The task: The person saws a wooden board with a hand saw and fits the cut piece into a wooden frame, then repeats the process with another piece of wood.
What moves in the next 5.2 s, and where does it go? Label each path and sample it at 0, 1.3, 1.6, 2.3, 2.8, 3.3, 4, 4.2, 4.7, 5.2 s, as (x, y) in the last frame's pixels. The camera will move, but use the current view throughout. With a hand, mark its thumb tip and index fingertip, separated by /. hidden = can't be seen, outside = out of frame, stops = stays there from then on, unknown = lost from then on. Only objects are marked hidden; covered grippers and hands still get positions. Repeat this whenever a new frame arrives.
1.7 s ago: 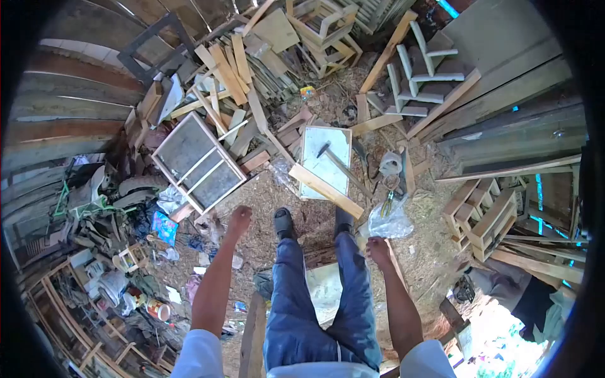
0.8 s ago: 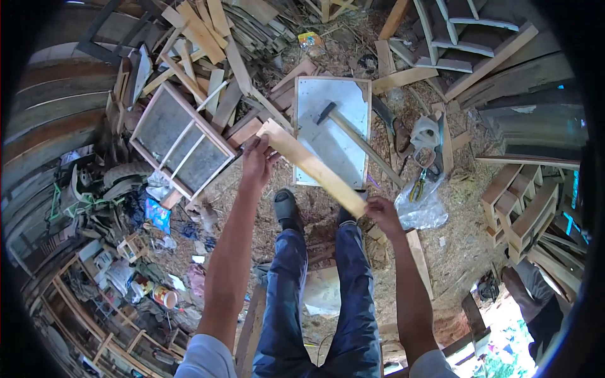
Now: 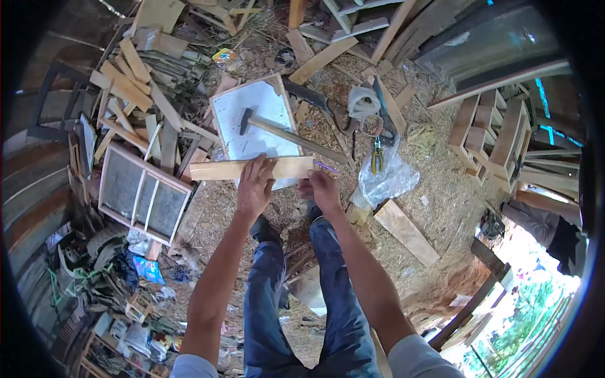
long pale wooden board: (251, 169) (244, 175) (244, 175) (253, 165) (268, 155) (270, 157) (265, 148) (273, 145) stops
hand saw: (317, 102) (338, 104) (357, 120) (354, 132) (342, 127) (334, 118) (335, 154) (330, 165) (318, 179) (320, 177)
wooden-handled hammer: (288, 137) (288, 137) (285, 134) (303, 124) stops
left hand: (270, 181)/(276, 159) (354, 124)/(343, 123) (337, 131)/(332, 118) (287, 173)/(284, 149) (305, 153)/(298, 134) (305, 152)/(295, 133) (311, 162)/(309, 144) (309, 159)/(308, 144) (301, 146)/(298, 139) (305, 150)/(298, 139)
right hand: (308, 174)/(306, 177) (364, 118)/(360, 121) (349, 140)/(355, 132) (346, 158)/(353, 158) (331, 143)/(340, 134) (365, 147)/(360, 156) (348, 186)/(344, 200) (339, 198)/(335, 202) (323, 204)/(323, 208) (326, 204)/(325, 207)

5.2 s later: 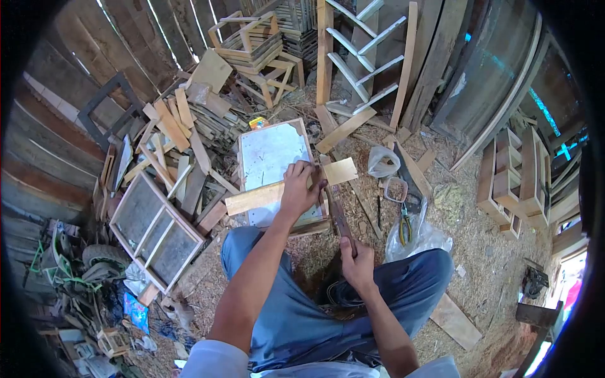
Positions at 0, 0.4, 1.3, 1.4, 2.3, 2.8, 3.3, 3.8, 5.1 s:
hand saw: (337, 210) (341, 217) (338, 216) (343, 230) (342, 227) (347, 230) (348, 233) (351, 235) (332, 194)
right hand: (343, 239)/(343, 250) (349, 246)/(351, 259) (343, 241)/(345, 254) (348, 255)/(348, 266) (346, 259)/(348, 249) (356, 258)/(354, 269) (355, 262)/(355, 255) (358, 264)/(357, 256) (340, 216)/(344, 231)

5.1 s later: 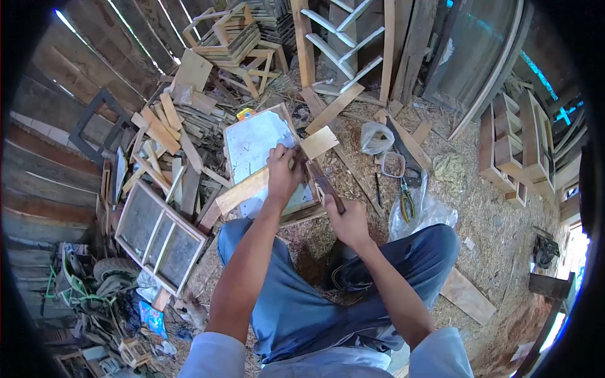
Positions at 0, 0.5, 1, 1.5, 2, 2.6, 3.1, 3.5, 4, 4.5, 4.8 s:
long pale wooden board: (277, 171) (277, 171) (277, 171) (279, 170) (278, 168) (283, 168) (277, 164) (281, 164) stops
hand saw: (319, 177) (318, 172) (321, 174) (344, 185) (321, 166) (324, 166) (338, 193) (343, 176) (348, 129) (337, 123) (324, 131)
left hand: (300, 161)/(298, 151) (304, 160)/(300, 150) (303, 159)/(300, 151) (305, 155)/(303, 147) (302, 156)/(301, 150) (306, 164)/(307, 156) (305, 154)/(304, 148) (307, 158)/(307, 149) (304, 138)/(295, 119) (298, 142)/(281, 125) (296, 145)/(277, 129)
right hand: (330, 199)/(337, 214) (330, 194)/(334, 202) (332, 194)/(339, 210) (360, 209)/(366, 223) (332, 186)/(337, 194) (329, 186)/(336, 205) (348, 218)/(353, 235) (360, 211)/(361, 229) (355, 158)/(359, 170) (340, 148)/(347, 166) (336, 161)/(343, 178)

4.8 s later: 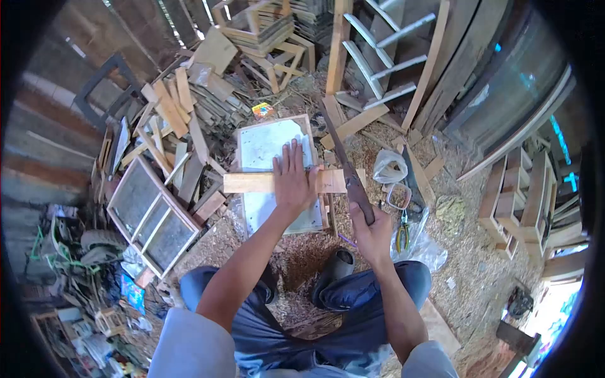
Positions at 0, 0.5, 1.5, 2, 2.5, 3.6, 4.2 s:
hand saw: (348, 170) (349, 201) (333, 225) (332, 208) (337, 208) (348, 178) (335, 191)
left hand: (314, 170)/(297, 148) (315, 166)/(294, 140) (319, 165)/(302, 141) (319, 165)/(304, 141) (319, 155)/(303, 133) (318, 160)/(299, 137) (317, 161)/(298, 138)
right hand: (353, 206)/(355, 221) (355, 240)/(357, 252) (327, 257)/(326, 268) (329, 228)/(331, 246) (335, 234)/(339, 253) (359, 206)/(350, 228) (336, 218)/(338, 232)

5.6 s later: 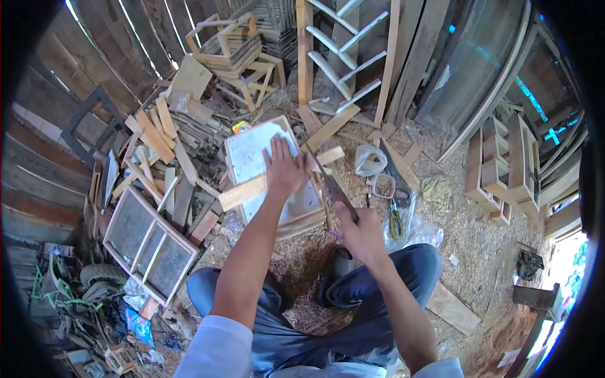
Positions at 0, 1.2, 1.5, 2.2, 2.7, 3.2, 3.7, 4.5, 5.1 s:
long pale wooden board: (282, 179) (264, 187) (252, 197) (254, 203) (273, 197) (289, 189) (295, 182) (364, 202) (357, 198)
hand saw: (331, 185) (333, 171) (331, 182) (333, 223) stops
small pale wood block: hidden (319, 174) (319, 174) (319, 174) (319, 174) (319, 174) (319, 174) (319, 174) (355, 159)
small pale wood block: hidden hidden hidden hidden hidden hidden hidden (329, 169) (348, 153)
left hand: (302, 153)/(282, 137) (298, 164)/(282, 149) (299, 189)/(289, 176) (286, 163)/(286, 155) (248, 147)/(246, 134) (298, 182)/(296, 172) (303, 181)/(302, 171) (345, 194)/(345, 188) (330, 170)/(329, 169)
right hand: (339, 202)/(347, 228) (329, 185)/(337, 193) (323, 191)/(330, 193) (319, 176)/(320, 173) (268, 166)/(269, 154) (325, 174)/(327, 174) (339, 180)/(348, 182) (366, 200)/(367, 193) (349, 196)/(350, 190)

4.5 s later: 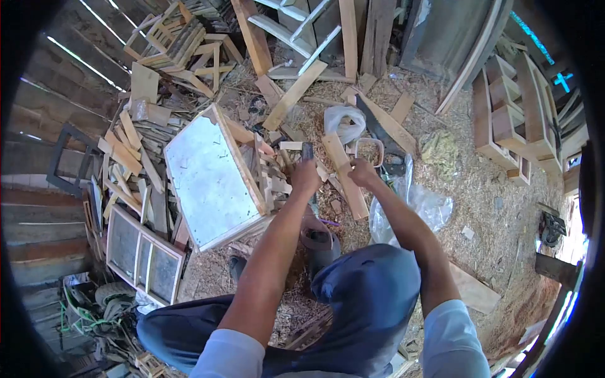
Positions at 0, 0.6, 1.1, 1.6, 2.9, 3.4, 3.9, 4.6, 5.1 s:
hand saw: (311, 210) (311, 210) (311, 210) (311, 210) (326, 176) (272, 178) (274, 201) (278, 216) (273, 207)
small pale wood block: (321, 172) (331, 145) (345, 109) (236, 185) hidden hidden hidden hidden hidden
small pale wood block: (291, 146) (298, 125) (309, 94) (202, 177) (241, 178) (231, 173) (241, 177) (249, 173) (251, 170)
left hand: (317, 172)/(315, 165) (297, 145)/(297, 143) (314, 96)/(318, 94) (204, 176)/(209, 157) (244, 187)/(242, 171) (232, 184)/(232, 170) (240, 183)/(241, 174) stops
right hand: (346, 175)/(347, 166) (325, 172)/(326, 165) (343, 124)/(341, 115) (239, 187)/(243, 175) (321, 184)/(331, 192) (277, 240)/(291, 254) (284, 248)/(295, 257) (277, 259)/(290, 268) (268, 247)/(284, 256)

